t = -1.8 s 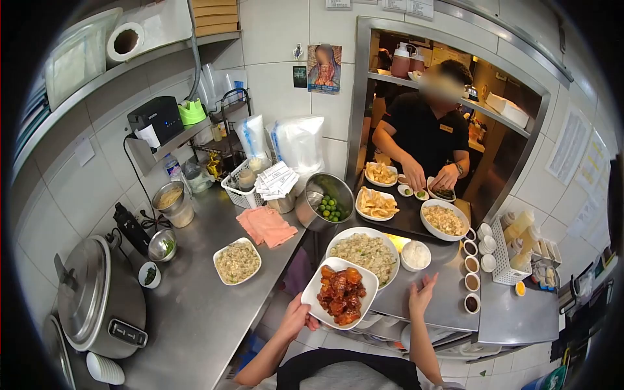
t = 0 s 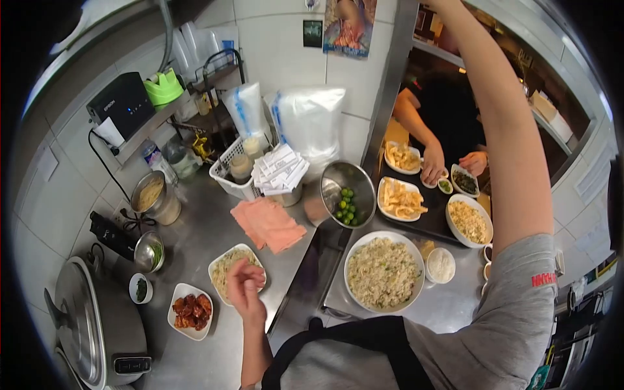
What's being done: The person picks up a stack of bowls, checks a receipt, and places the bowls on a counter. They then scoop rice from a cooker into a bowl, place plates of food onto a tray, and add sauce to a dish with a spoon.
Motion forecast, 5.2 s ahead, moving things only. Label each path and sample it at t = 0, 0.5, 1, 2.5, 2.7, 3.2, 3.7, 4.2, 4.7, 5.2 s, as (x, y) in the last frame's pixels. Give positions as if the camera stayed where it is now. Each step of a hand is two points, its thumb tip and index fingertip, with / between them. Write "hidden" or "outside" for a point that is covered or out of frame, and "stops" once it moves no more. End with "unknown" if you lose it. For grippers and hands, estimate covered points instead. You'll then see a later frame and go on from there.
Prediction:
long printed order receipt: hidden hidden (393, 304) (449, 321) stops
left hand: (255, 276)/(251, 257) (245, 279)/(239, 266) (396, 307)/(389, 288) (439, 333)/(444, 313) stops
right hand: outside outside (440, 316)/(436, 301) (457, 329)/(455, 322) (452, 335)/(450, 326) (449, 335)/(446, 326) (450, 342)/(449, 331) (450, 344)/(452, 333) (450, 337)/(447, 331) (461, 336)/(462, 323)

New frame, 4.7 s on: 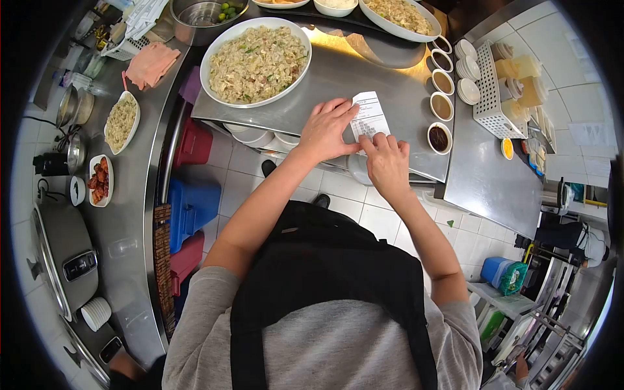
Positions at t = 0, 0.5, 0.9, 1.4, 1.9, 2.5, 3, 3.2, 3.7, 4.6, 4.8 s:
long printed order receipt: (369, 119) (370, 122) (369, 119) (371, 123) (341, 130) (177, 127) (126, 72) (119, 67) (111, 49) hidden hidden
left hand: (359, 146)/(357, 106) (359, 146)/(356, 106) (359, 146)/(364, 114) (359, 148)/(363, 112) (336, 153)/(332, 113) (135, 156)/(163, 123) (88, 101)/(122, 67) (82, 95)/(115, 64) (71, 88)/(104, 49) (61, 124)/(82, 93) (61, 118)/(82, 89)
right hand: (375, 154)/(367, 141) (397, 157)/(393, 134) (376, 163)/(368, 143) (397, 155)/(395, 133) (396, 202)/(398, 204) (378, 213)/(392, 212) (153, 59)/(153, 24) (138, 58)/(135, 30) (139, 40)/(122, 40) unknown

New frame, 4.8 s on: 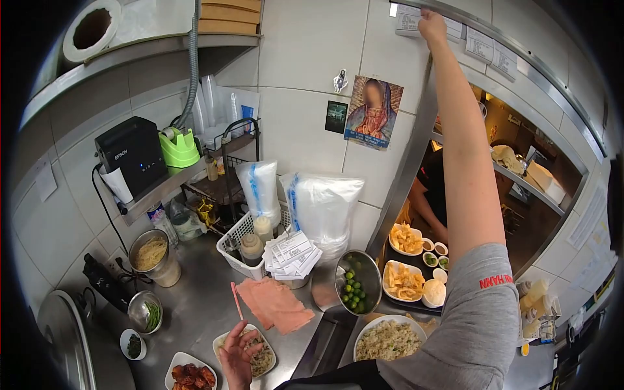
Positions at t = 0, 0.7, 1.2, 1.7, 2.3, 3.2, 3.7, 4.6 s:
short printed order receipt: hidden (370, 355) outside (445, 386) stops
left hand: (218, 348)/(242, 325) (333, 376)/(356, 345) outside/(443, 378) outside/(441, 382) stops
right hand: (421, 21)/(422, 13) (395, 351)/(393, 342) outside/(468, 389) outside outside outside outside outside/(457, 387)

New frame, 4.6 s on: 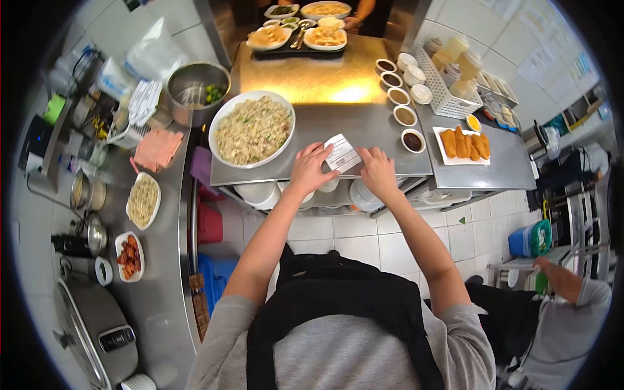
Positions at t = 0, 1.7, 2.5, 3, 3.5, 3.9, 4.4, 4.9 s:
square white bowl of glazed chicken: (129, 256) (129, 256) (129, 256) (129, 256) (129, 256) (129, 256) (124, 257) (155, 176)
large round bowl of fried rice: (252, 130) (252, 130) (252, 130) (251, 118) (263, 77) (263, 77) hidden hidden
left hand: (336, 174)/(332, 148) (138, 162)/(133, 157) (316, 176)/(339, 185) (244, 152)/(249, 152) (257, 134)/(261, 130) (149, 264)/(154, 260) (135, 275)/(134, 270) (146, 213)/(142, 202)

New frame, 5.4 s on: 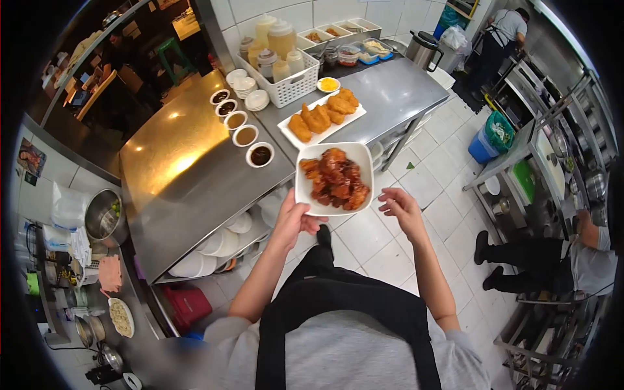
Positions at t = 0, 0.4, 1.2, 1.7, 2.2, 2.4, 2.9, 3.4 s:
square white bowl of glazed chicken: (334, 179) (394, 119) (380, 71) stops
metal sauce spoon: hidden hidden (350, 49) (362, 45) (390, 50) (399, 50) (378, 50) hidden
left hand: (306, 205)/(309, 190) (377, 133)/(375, 125) (382, 90)/(362, 93) (381, 93)/(360, 97) (383, 97)/(368, 97) stops
right hand: (389, 199)/(384, 191) (446, 136)/(441, 131) (350, 47)/(348, 48) (374, 39)/(369, 41) (402, 46)/(397, 49) (414, 47)/(408, 50) (395, 44)/(388, 47) (338, 29)/(339, 29)

